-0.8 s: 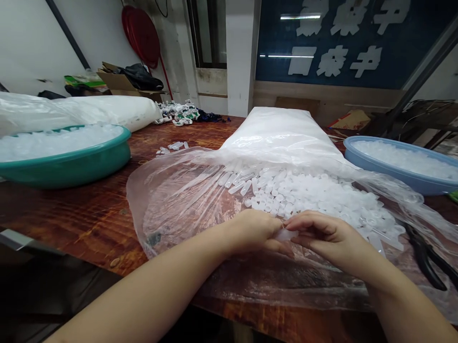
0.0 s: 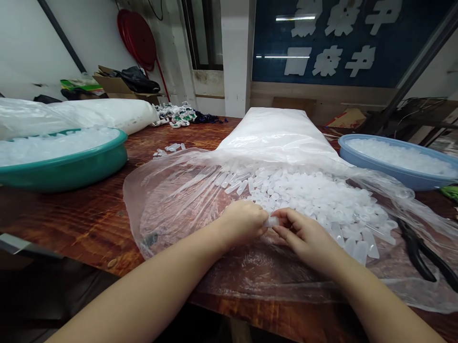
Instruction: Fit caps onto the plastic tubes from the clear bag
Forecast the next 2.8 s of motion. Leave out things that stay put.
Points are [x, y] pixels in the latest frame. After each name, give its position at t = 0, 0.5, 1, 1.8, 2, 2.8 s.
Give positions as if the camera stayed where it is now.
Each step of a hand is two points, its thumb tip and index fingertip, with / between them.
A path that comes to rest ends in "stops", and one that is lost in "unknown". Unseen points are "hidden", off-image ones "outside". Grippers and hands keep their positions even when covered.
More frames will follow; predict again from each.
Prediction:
handful of clear plastic tubes: [271, 221] [302, 314] hidden hidden hidden hidden
clear plastic tube: hidden hidden hidden [266, 199] [266, 200] [277, 210]
small plastic cap: hidden hidden hidden [292, 204] [289, 207] [290, 214]
left hand: [262, 225]/[258, 224] [292, 315]/[278, 319] outside [283, 194]/[274, 198] [283, 199]/[274, 205] [286, 212]/[280, 210]
right hand: [275, 226]/[269, 222] [276, 222]/[275, 218] [280, 222]/[281, 216] [295, 210]/[290, 204] [287, 212]/[287, 212] [289, 202]/[297, 225]

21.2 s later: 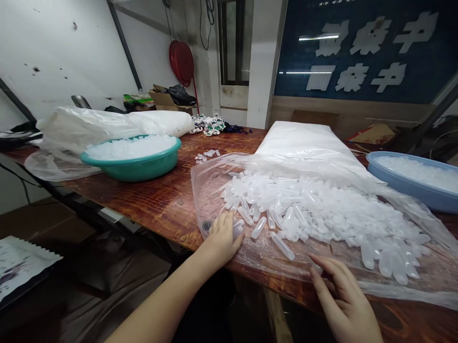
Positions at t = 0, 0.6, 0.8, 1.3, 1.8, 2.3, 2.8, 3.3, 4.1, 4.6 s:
handful of clear plastic tubes: [237, 229] [242, 231] [279, 313] outside outside outside outside outside outside [316, 342]
small plastic cap: [316, 270] [317, 268] [308, 308] outside hidden hidden hidden hidden hidden hidden
left hand: [239, 232]/[233, 212] [235, 238]/[242, 232] [278, 309]/[291, 304] outside outside outside outside outside outside [301, 337]/[316, 319]
right hand: [314, 274]/[309, 259] [315, 277]/[315, 259] [317, 322]/[309, 302] outside outside [326, 332]/outside [420, 253]/[412, 247] outside outside [347, 282]/[339, 279]

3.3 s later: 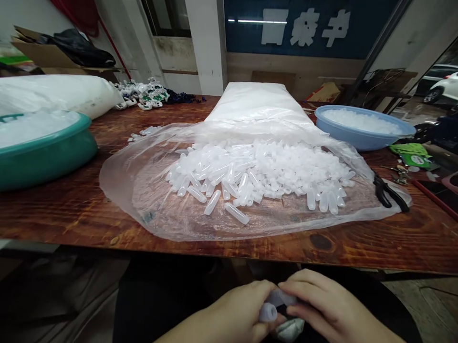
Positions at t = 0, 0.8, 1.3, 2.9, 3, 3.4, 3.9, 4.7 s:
handful of clear plastic tubes: [273, 305] [272, 305] [273, 281] hidden hidden hidden hidden hidden
clear plastic tube: hidden hidden hidden [265, 323] [269, 320] [270, 333] [274, 289] hidden
left hand: [278, 322]/[281, 300] [263, 313]/[278, 303] [261, 283]/[274, 263] outside outside outside [283, 328]/[274, 308] [228, 225]/[234, 223]
right hand: [295, 308]/[278, 296] [283, 299]/[279, 302] [290, 231]/[285, 230] unknown

